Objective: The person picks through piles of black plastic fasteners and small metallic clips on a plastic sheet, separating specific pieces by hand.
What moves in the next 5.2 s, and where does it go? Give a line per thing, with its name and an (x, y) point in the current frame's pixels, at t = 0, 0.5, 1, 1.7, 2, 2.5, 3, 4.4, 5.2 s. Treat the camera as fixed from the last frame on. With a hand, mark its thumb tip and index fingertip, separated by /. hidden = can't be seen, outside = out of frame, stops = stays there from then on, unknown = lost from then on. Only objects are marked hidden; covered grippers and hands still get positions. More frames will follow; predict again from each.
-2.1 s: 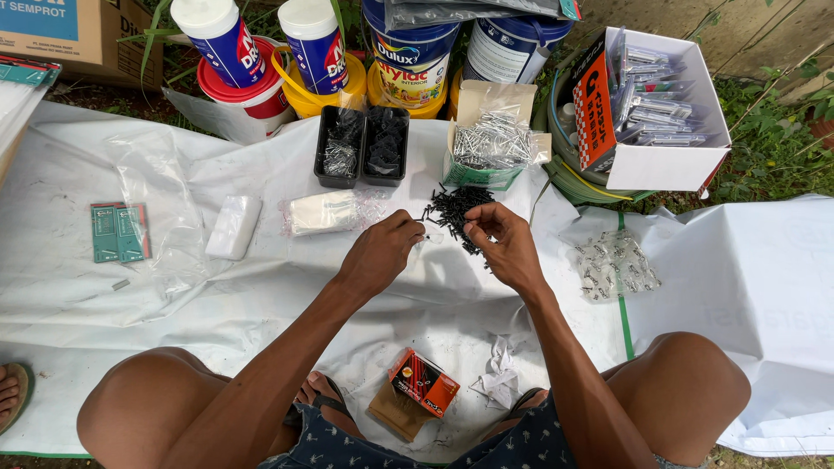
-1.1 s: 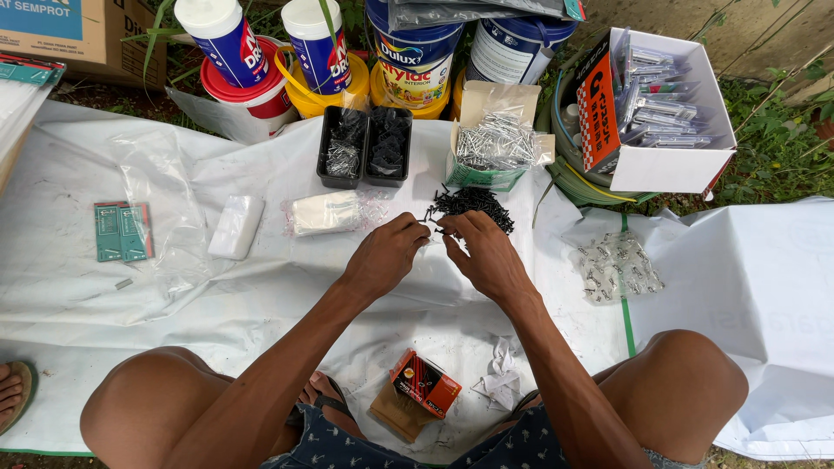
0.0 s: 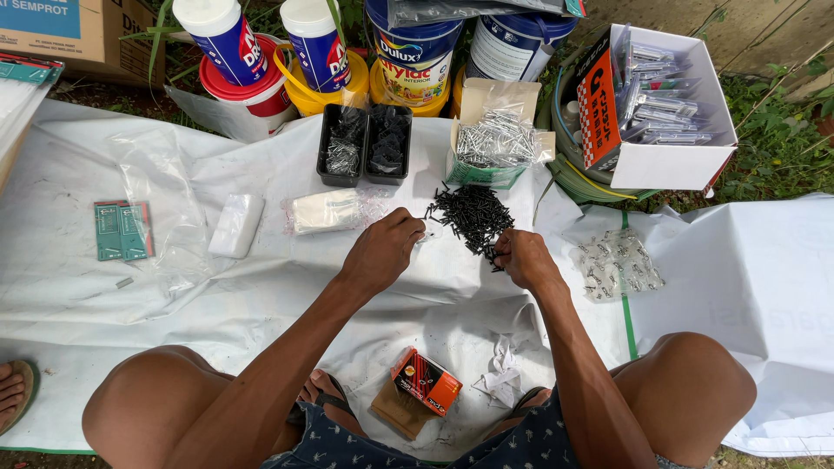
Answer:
black screw: hidden hidden (498, 224) (436, 225) (435, 226) hidden hidden hidden hidden
right hand: (500, 265)/(498, 253) (502, 249)/(500, 240) (496, 229)/(496, 221) (440, 228)/(440, 220) (441, 230)/(442, 222) (509, 243)/(504, 235) (511, 269)/(509, 260) (448, 230)/(441, 225) (510, 242)/(506, 238)

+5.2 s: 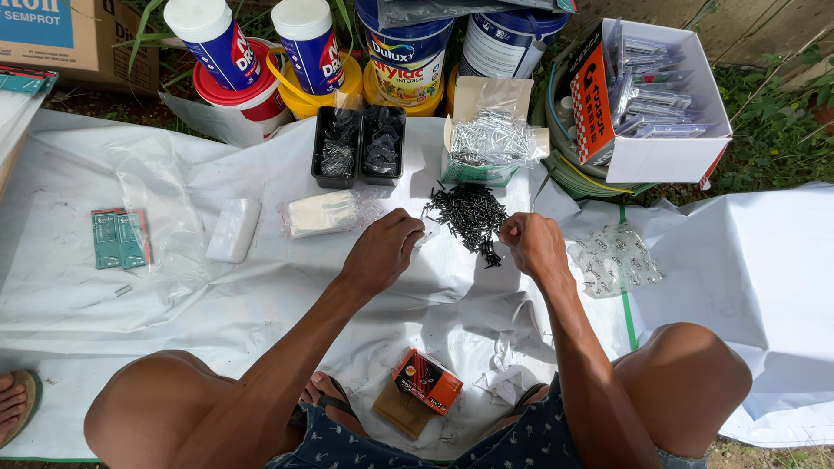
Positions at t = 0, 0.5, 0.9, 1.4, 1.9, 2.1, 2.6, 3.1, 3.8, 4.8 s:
right hand: (507, 239)/(503, 235) (494, 255)/(493, 247) (474, 222)/(473, 212) (440, 222)/(440, 212) (436, 227)/(440, 216) (436, 226)/(438, 215) (450, 220)/(450, 205) (489, 269)/(494, 253) (494, 244)/(494, 237) (441, 219)/(444, 207)

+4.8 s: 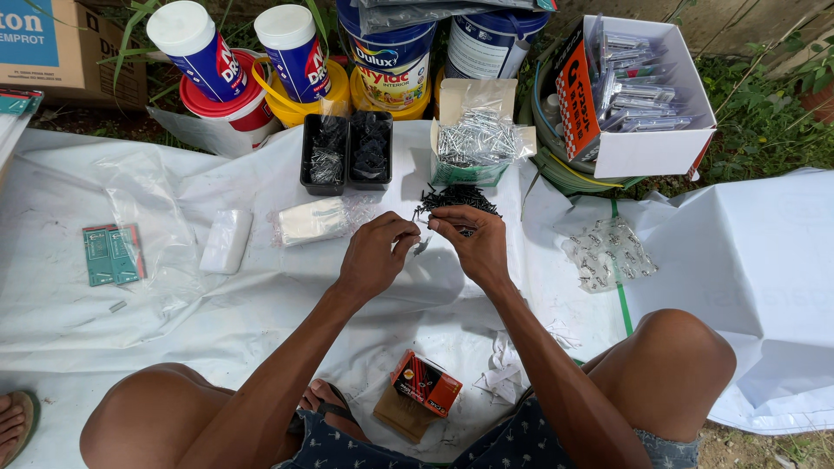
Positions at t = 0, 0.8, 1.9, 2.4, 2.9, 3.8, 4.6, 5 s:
right hand: (429, 222)/(432, 210) (428, 223)/(428, 211) (475, 246)/(471, 239) (481, 236)/(481, 234) (460, 213)/(459, 205) (442, 223)/(436, 211) (485, 265)/(487, 259) (486, 241)/(485, 237)

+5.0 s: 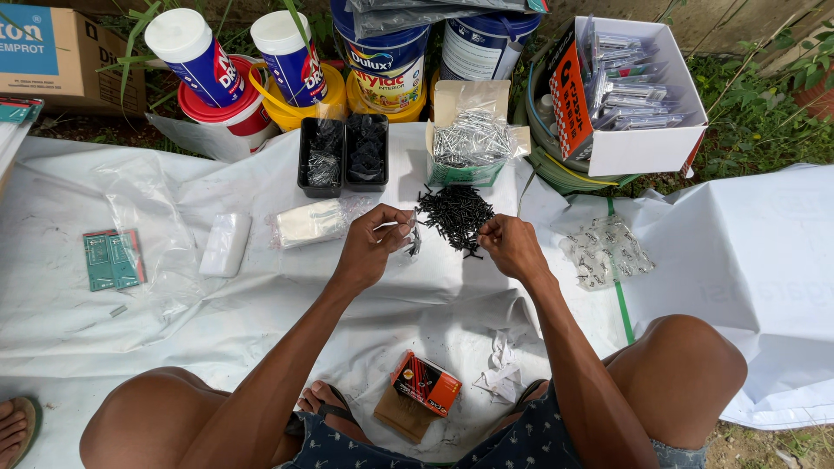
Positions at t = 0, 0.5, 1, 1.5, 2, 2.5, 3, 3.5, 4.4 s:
left hand: (409, 226)/(406, 223) (422, 246)/(423, 243) (424, 249)/(426, 247) (423, 249)/(425, 247) (411, 235)/(411, 232) (414, 237)/(414, 233) (413, 239)/(413, 236) (421, 245)/(423, 243) (423, 247)/(425, 245)
right hand: (482, 241)/(482, 238) (440, 224)/(439, 218) (429, 232)/(427, 225) (427, 236)/(426, 227) (487, 259)/(485, 250) (487, 246)/(483, 242) (483, 243)/(482, 237) (440, 225)/(433, 221) (438, 229)/(436, 231)

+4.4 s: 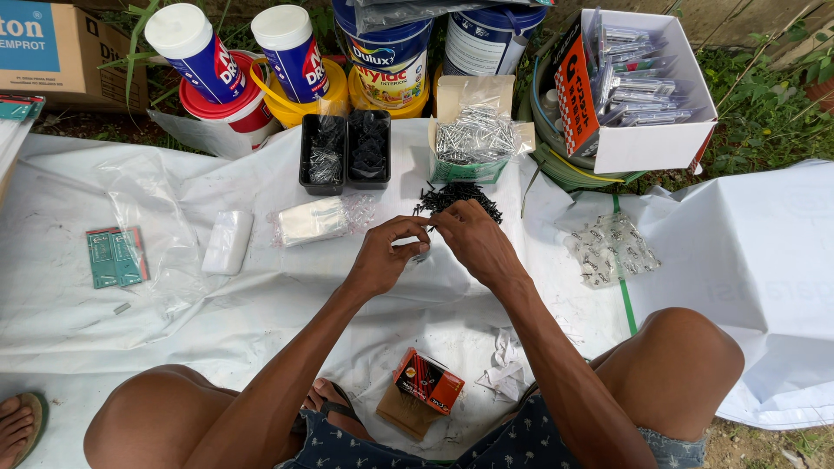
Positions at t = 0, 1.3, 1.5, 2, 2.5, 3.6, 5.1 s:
left hand: (426, 245)/(428, 243) (412, 230)/(414, 229) (417, 231)/(418, 231) (416, 232)/(419, 232) (420, 236)/(423, 235) stops
right hand: (441, 226)/(439, 229) (474, 258)/(481, 245) (474, 260)/(478, 245) (479, 257)/(475, 248) (437, 212)/(439, 202) (429, 220)/(428, 209) (473, 246)/(471, 239)

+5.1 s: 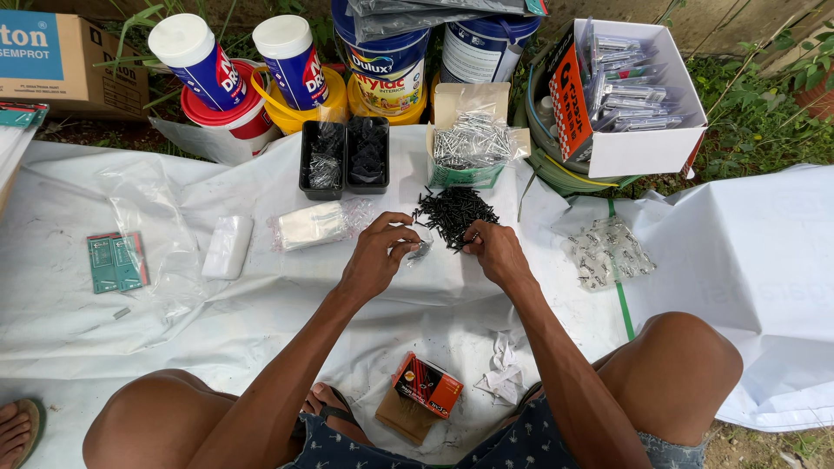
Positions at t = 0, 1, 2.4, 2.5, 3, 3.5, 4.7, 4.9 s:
right hand: (470, 250)/(468, 242) (431, 226)/(433, 220) (479, 249)/(479, 246) (480, 251)/(480, 247) (472, 240)/(473, 239) (432, 226)/(431, 233) (449, 210)/(444, 205) (483, 212)/(478, 204)

